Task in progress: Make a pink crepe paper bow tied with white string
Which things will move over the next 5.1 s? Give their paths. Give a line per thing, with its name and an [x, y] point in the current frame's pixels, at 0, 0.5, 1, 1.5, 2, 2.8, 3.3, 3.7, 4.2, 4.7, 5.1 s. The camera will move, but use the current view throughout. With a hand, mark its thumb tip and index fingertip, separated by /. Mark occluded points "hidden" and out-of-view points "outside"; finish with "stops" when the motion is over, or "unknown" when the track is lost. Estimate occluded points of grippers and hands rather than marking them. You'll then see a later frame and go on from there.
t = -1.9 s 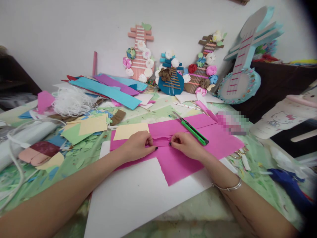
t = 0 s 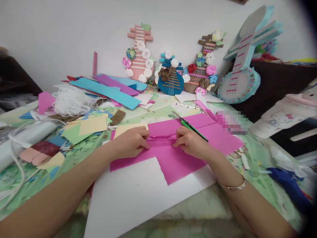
left hand: [146, 144]/[148, 153] [146, 139]/[152, 144] [154, 140]/[151, 140] [160, 140]/[156, 138] [158, 141]/[156, 139] [149, 139]/[155, 137] [154, 133]/[154, 125] [159, 139]/[159, 131] [159, 136]/[157, 138] [159, 136]/[158, 135] [159, 139]/[159, 135]
right hand: [182, 142]/[173, 149] [183, 137]/[176, 142] [168, 136]/[163, 134] [164, 140]/[164, 140] [167, 143]/[163, 138] [174, 139]/[170, 135] [175, 143]/[168, 138] [165, 141]/[160, 140] [165, 142]/[160, 143] [166, 139]/[163, 145] [165, 138]/[165, 148]

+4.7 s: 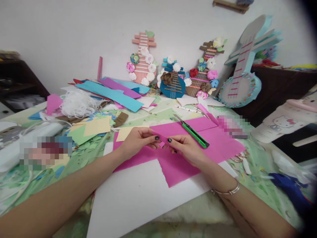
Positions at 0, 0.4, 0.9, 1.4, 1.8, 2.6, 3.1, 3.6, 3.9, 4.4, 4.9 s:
narrow folded pink crepe paper strip: [163, 139] [163, 138] [161, 139] [161, 139] [159, 135] [164, 146] [169, 151] [164, 140] [164, 142] [164, 137] [165, 138]
left hand: [161, 138]/[160, 137] [161, 141]/[161, 138] [159, 141]/[160, 137] [158, 141]/[159, 137] [155, 135]/[153, 131] [164, 146]/[159, 138] [166, 152]/[165, 136] [164, 143]/[161, 134] [166, 143]/[163, 143] [158, 133]/[156, 132] [154, 135]/[153, 134]
right hand: [167, 141]/[164, 147] [167, 141]/[166, 150] [165, 144]/[164, 149] [164, 148]/[163, 151] [168, 145]/[167, 143] [164, 145]/[163, 145] [163, 142]/[161, 142] [165, 141]/[164, 144] [163, 145]/[162, 147] [171, 141]/[171, 139] [180, 137]/[177, 136]

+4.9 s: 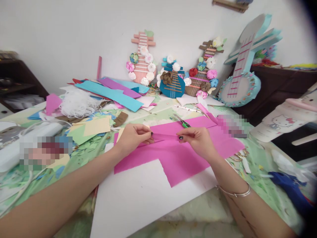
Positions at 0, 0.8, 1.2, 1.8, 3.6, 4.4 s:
narrow folded pink crepe paper strip: [165, 138] [164, 144] [163, 143] [164, 140] [153, 125] [157, 124]
small pink crepe paper rectangle: hidden hidden hidden hidden [208, 102] [167, 141]
left hand: [154, 135]/[153, 134] [159, 147]/[161, 149] [158, 146]/[160, 148] [151, 140]/[151, 141] [143, 129]/[141, 131] [165, 142]/[163, 136]
right hand: [180, 137]/[177, 135] [172, 144]/[164, 144] [167, 145]/[164, 146] [176, 137]/[176, 139] [210, 110]/[209, 116] [176, 141]/[174, 138]

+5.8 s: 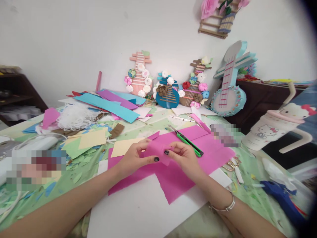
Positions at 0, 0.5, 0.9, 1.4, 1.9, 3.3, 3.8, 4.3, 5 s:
narrow folded pink crepe paper strip: [153, 137] [153, 137] [153, 137] [153, 137] [153, 137] [153, 137] [152, 138] [153, 131] [153, 125]
small pink crepe paper rectangle: [159, 151] [156, 156] [150, 153] [149, 156] [145, 154] [111, 133] stops
gold-handled scissors: [231, 164] [231, 164] [242, 169] [254, 174] hidden [212, 132] [189, 147] [191, 137] [217, 148]
left hand: [160, 159]/[161, 153] [157, 156]/[157, 157] [152, 151]/[154, 151] [152, 149]/[154, 147] [150, 150]/[151, 146] [137, 138]/[139, 130] [143, 144]/[148, 141] [145, 132]/[147, 133] [141, 153]/[143, 140]
right hand: [165, 152]/[166, 152] [224, 152]/[223, 152] unknown

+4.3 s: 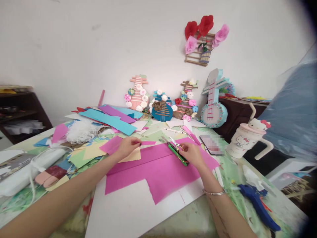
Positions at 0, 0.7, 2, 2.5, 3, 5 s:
small pink crepe paper rectangle: [112, 145] [112, 145] [116, 142] [97, 142] stops
gold-handled scissors: [177, 147] [199, 155] [215, 186] [221, 194] stops
left hand: [140, 144]/[142, 145] [136, 162]/[139, 151] [115, 142]/[115, 143] [128, 168]/[131, 155] [152, 192]/[156, 179] [135, 174]/[139, 174]
right hand: [180, 149]/[179, 148] [197, 154]/[197, 156] [213, 186]/[215, 180] [187, 163]/[187, 155] [177, 156]/[177, 155] unknown

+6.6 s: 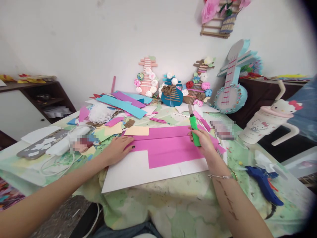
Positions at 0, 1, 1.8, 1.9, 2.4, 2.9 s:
green utility knife: [194, 129] [193, 130] [192, 129] [191, 130] [179, 135] [181, 136]
pale yellow rectangular card: [137, 131] [159, 154] [164, 154] [164, 154] stops
left hand: [133, 145]/[135, 138] [161, 163]/[163, 157] [168, 164]/[171, 160] [169, 164]/[171, 160] [164, 171]/[161, 166] [153, 181]/[154, 165]
right hand: [192, 130]/[190, 129] [192, 128]/[189, 129] [190, 129]/[188, 130] [190, 129]/[188, 130] [177, 151]/[182, 148] [176, 150]/[179, 149]

